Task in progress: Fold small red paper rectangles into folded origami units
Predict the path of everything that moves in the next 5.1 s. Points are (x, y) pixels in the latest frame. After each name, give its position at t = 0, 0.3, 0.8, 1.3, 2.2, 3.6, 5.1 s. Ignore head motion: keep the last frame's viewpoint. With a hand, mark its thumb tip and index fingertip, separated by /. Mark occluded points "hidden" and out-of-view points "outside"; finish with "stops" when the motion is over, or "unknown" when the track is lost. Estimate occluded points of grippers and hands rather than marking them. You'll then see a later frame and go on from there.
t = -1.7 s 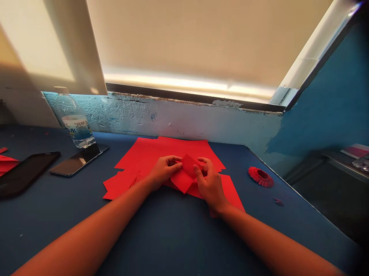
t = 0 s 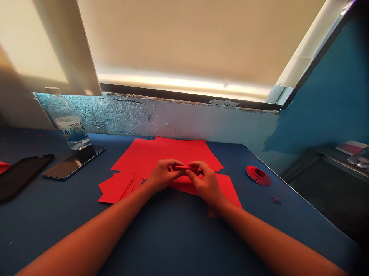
small red paper rectangle: (184, 169) (184, 170) (185, 170) (185, 172) (178, 170) (183, 178) (182, 177)
left hand: (188, 171)/(188, 167) (188, 171)/(188, 168) (184, 168)/(185, 165) (187, 171)/(187, 170) (177, 162)/(177, 164) (184, 172)/(184, 174) (184, 169)/(184, 170)
right hand: (189, 170)/(189, 167) (190, 169)/(188, 168) (190, 169)/(189, 167) (189, 170)/(187, 171) (197, 165)/(194, 162) (188, 171)/(187, 176) (189, 170)/(189, 174)

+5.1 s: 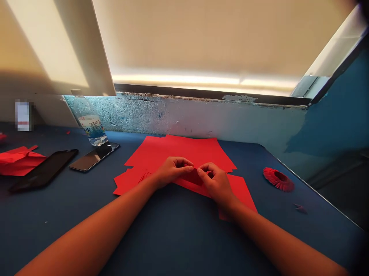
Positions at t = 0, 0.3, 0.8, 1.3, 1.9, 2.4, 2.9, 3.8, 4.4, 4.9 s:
small red paper rectangle: (192, 176) (192, 176) (192, 170) (194, 168) (192, 165) (199, 172) (193, 172) (195, 168) (193, 176) (193, 176)
left hand: (193, 168)/(193, 168) (194, 168)/(193, 171) (191, 162)/(190, 165) (192, 166)/(194, 156) (189, 158)/(191, 161) (195, 169)/(195, 159) (189, 161)/(187, 146) (193, 167)/(194, 161) (195, 168)/(195, 170) (194, 167)/(193, 170)
right hand: (199, 169)/(199, 173) (199, 169)/(199, 174) (199, 169)/(201, 169) (202, 166)/(205, 176) (201, 168)/(201, 170) (207, 167)/(211, 158) (199, 170)/(201, 160) (199, 169)/(198, 164) (198, 170)/(196, 171) (200, 168)/(198, 173)

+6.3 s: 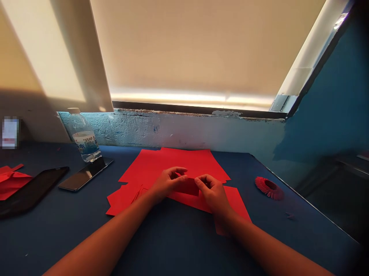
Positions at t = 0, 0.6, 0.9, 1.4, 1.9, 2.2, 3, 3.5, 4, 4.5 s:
small red paper rectangle: (188, 186) (189, 183) (192, 177) (192, 183) (185, 188) (188, 181) (188, 181) (188, 191) (187, 187) (188, 184)
left hand: (187, 177)/(188, 173) (189, 179)/(188, 172) (189, 188)/(192, 172) (186, 175)/(187, 180) (181, 177)/(183, 174) (186, 184)/(187, 172) (187, 180)/(188, 174) (190, 183)/(192, 184) (186, 179)/(186, 181) (183, 173)/(184, 176)
right hand: (197, 178)/(195, 183) (192, 184)/(195, 172) (198, 177)/(199, 173) (202, 173)/(197, 174) (193, 183)/(194, 178) (194, 184)/(192, 174) (194, 181)/(192, 178) (192, 183)/(191, 186) (195, 180)/(194, 184) (198, 178)/(197, 183)

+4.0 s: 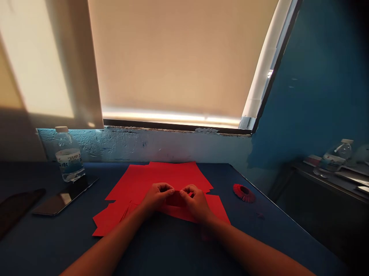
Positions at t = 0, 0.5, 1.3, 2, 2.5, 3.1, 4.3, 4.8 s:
small red paper rectangle: (176, 199) (178, 196) (176, 196) (176, 192) (179, 191) (178, 192) (178, 199) (176, 204)
left hand: (176, 191)/(176, 193) (173, 186)/(173, 189) (175, 192)/(174, 184) (174, 194)/(172, 179) (175, 197)/(172, 177) (176, 192)/(175, 181) (175, 195)/(175, 187) (178, 196)/(178, 198)
right hand: (183, 192)/(183, 196) (186, 190)/(185, 194) (186, 190)/(184, 189) (184, 194)/(181, 189) (184, 194)/(192, 176) (182, 196)/(194, 173) (187, 191)/(183, 186) (181, 196)/(179, 200)

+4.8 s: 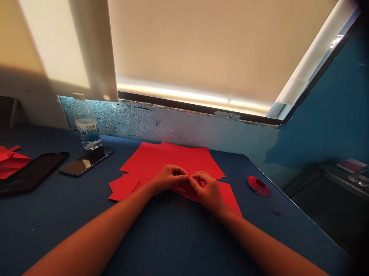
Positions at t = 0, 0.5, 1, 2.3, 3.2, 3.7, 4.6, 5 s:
small red paper rectangle: (186, 184) (186, 178) (188, 178) (185, 191) (186, 193) stops
left hand: (189, 177)/(189, 179) (185, 171)/(183, 172) (186, 173)/(188, 169) (187, 179)/(190, 170) (187, 180)/(186, 180) (188, 179)/(187, 179) (191, 180)/(188, 185) (191, 179)/(188, 183)
right hand: (192, 178)/(190, 181) (190, 180)/(195, 169) (197, 172)/(195, 174) (191, 179)/(188, 178) (193, 179)/(190, 184) (194, 178)/(190, 182) (192, 179)/(190, 185) (193, 179)/(193, 185)

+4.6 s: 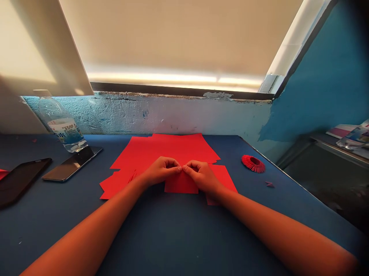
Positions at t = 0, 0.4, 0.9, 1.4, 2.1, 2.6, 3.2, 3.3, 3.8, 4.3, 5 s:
small red paper rectangle: (182, 181) (182, 182) (183, 181) (183, 179) (184, 176) (184, 175) (185, 167) (183, 168) (184, 165) (175, 162) (173, 159)
left hand: (183, 168)/(182, 173) (183, 167)/(181, 171) (183, 166)/(182, 171) (183, 166)/(181, 171) (182, 166)/(180, 172) (182, 165)/(175, 172) (181, 163)/(183, 166) (180, 162)/(181, 166) (182, 161)/(181, 166) (180, 159)/(180, 162) (177, 157)/(178, 159)
right hand: (185, 167)/(184, 173) (186, 166)/(186, 172) (187, 165)/(186, 171) (187, 165)/(187, 160) (188, 164)/(189, 158) (188, 164)/(190, 157) (191, 160)/(196, 150) (191, 160)/(196, 148) (190, 160)/(196, 149) (192, 158)/(198, 150) (188, 163)/(202, 145)

